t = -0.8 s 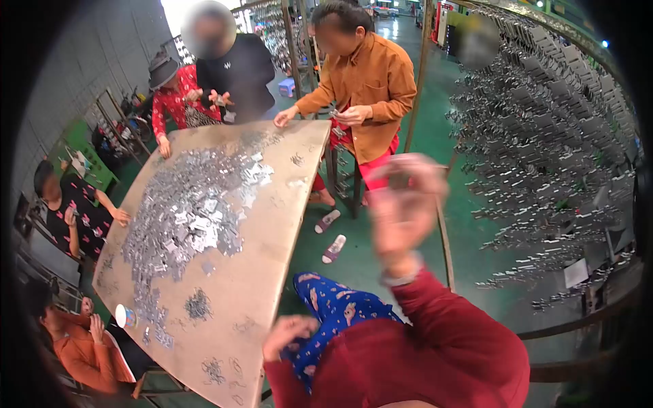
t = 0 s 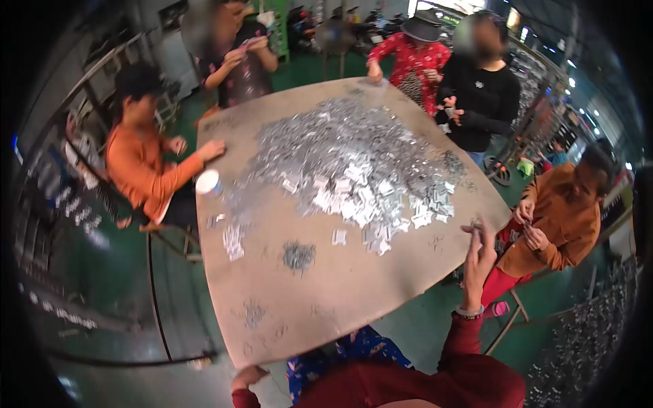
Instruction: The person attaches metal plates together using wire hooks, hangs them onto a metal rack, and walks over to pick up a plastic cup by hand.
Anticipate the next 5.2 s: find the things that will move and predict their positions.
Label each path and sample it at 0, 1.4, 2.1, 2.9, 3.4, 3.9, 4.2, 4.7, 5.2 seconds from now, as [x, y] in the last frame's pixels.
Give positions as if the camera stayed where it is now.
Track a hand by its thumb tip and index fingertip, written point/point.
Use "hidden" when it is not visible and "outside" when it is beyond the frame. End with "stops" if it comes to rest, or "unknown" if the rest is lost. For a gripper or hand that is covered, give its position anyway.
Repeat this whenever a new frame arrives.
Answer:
left hand: [269, 374]/[264, 373] outside outside unknown
right hand: [474, 232]/[478, 217] [228, 360]/[225, 351] unknown

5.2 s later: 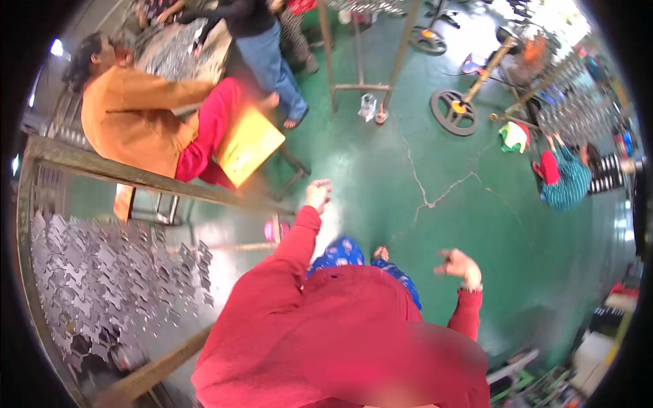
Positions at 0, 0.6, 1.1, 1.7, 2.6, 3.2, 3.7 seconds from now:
clear plastic drink cup with orange straw: [382, 117] [382, 117] [382, 116] [361, 71] outside [373, 3] [388, 1]
left hand: [329, 189]/[328, 181] [373, 168]/[353, 170] [388, 161]/[368, 163] [395, 176]/[382, 177] [366, 185]/[365, 187] [383, 178]/[382, 177] [402, 159]/[402, 163]
right hand: [439, 271]/[439, 254] [381, 107]/[383, 114] [383, 118]/[389, 117] [370, 65]/[363, 65] outside outside outside

